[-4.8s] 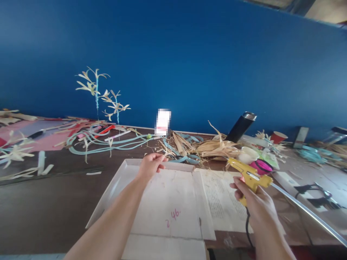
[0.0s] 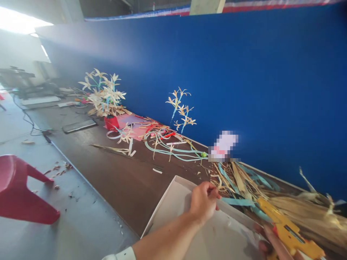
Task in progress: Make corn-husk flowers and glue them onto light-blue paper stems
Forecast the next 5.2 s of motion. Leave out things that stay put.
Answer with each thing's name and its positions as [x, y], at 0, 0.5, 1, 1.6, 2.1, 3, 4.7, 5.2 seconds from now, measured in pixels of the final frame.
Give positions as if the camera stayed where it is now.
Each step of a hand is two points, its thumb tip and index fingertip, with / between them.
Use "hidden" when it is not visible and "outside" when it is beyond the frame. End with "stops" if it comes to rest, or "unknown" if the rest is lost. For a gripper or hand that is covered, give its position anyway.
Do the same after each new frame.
small corn-husk flower: [219, 185] [225, 196] [217, 187] [209, 175] [209, 176] [213, 178] [219, 187] [220, 186]
left hand: [217, 189]/[218, 193] [221, 199]/[223, 204] [216, 190]/[216, 195] [209, 180]/[208, 183] [210, 182]/[209, 185] [217, 187]/[212, 188] [219, 193]/[218, 195] [217, 193]/[218, 195]

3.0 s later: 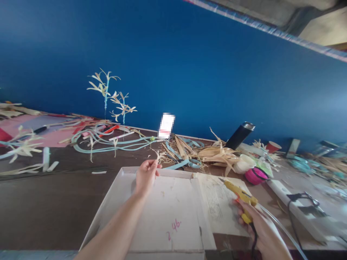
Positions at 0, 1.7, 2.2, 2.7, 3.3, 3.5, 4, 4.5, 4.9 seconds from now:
yellow hot glue gun: [242, 196] [227, 184] stops
small corn-husk flower: [158, 155] [163, 160] [163, 159] [161, 160] [158, 162] [155, 175] [157, 184] stops
left hand: [159, 160]/[158, 163] [161, 164]/[162, 166] [160, 165]/[162, 166] [159, 167]/[162, 167] [153, 169]/[156, 169] [150, 182]/[152, 183] [146, 185]/[147, 185] [156, 154]/[157, 157] [162, 153]/[163, 153]
right hand: [238, 200]/[238, 201] [209, 203]/[209, 189] [195, 165]/[197, 153] [188, 155]/[191, 153] [188, 155]/[188, 153] stops

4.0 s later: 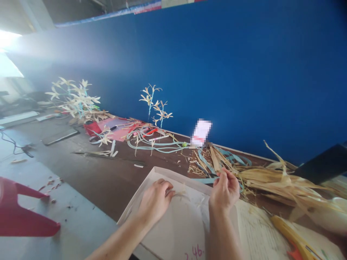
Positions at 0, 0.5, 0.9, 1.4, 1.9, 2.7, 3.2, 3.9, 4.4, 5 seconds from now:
light-blue paper strip: [204, 181] [204, 181] [205, 180] [206, 180] [206, 180] [205, 178] [204, 178] [197, 178] [205, 178] [200, 175]
flat corn-husk strip: hidden hidden hidden hidden hidden [203, 150] [204, 149] [211, 162] [227, 170] [221, 169]
left hand: [172, 191]/[172, 191] [185, 162]/[186, 165] [192, 161]/[193, 162] [195, 158]/[194, 159] [202, 160]/[200, 162] [194, 143]/[194, 146] [191, 150]/[191, 153] [203, 163]/[204, 163] [194, 171]/[194, 173] [192, 173]/[194, 172]
right hand: [223, 171]/[223, 169] [222, 170]/[223, 168] [223, 171]/[223, 169] [227, 172]/[228, 170] [227, 171]/[228, 170] [225, 171]/[224, 169] [223, 170]/[223, 168] [211, 165]/[212, 163] [221, 167]/[222, 171] [218, 168]/[219, 166]

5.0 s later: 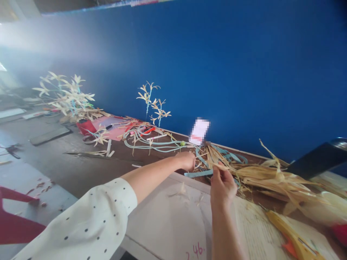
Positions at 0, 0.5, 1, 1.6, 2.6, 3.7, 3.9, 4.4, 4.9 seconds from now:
small corn-husk petal piece: hidden [202, 163] [201, 157] [202, 155] [205, 185] outside outside outside outside
left hand: [191, 171]/[193, 170] [199, 167]/[199, 165] [201, 166]/[198, 166] [202, 158]/[198, 158] [203, 200]/[199, 194] outside outside outside/[197, 252] outside
right hand: [217, 166]/[218, 164] [216, 165]/[213, 162] [244, 172]/[223, 155] [226, 167]/[209, 161] [216, 193]/[213, 176] outside outside outside outside

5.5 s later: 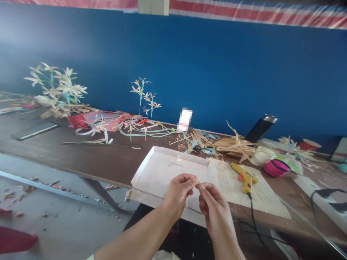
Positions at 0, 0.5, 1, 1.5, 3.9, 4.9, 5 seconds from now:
yellow hot glue gun: [245, 176] [245, 176] [246, 176] [263, 172] hidden [197, 131] [197, 131]
small corn-husk petal piece: [197, 183] [197, 182] [198, 185] [196, 182] [186, 130] [181, 126] [181, 126]
left hand: [198, 178]/[195, 182] [196, 177]/[197, 181] [199, 183]/[199, 189] [198, 179]/[197, 185] [185, 130]/[187, 130] [180, 125]/[181, 127] [180, 125]/[181, 127]
right hand: [201, 185]/[202, 189] [205, 191]/[203, 189] [240, 178]/[248, 187] [253, 179]/[256, 182] unknown

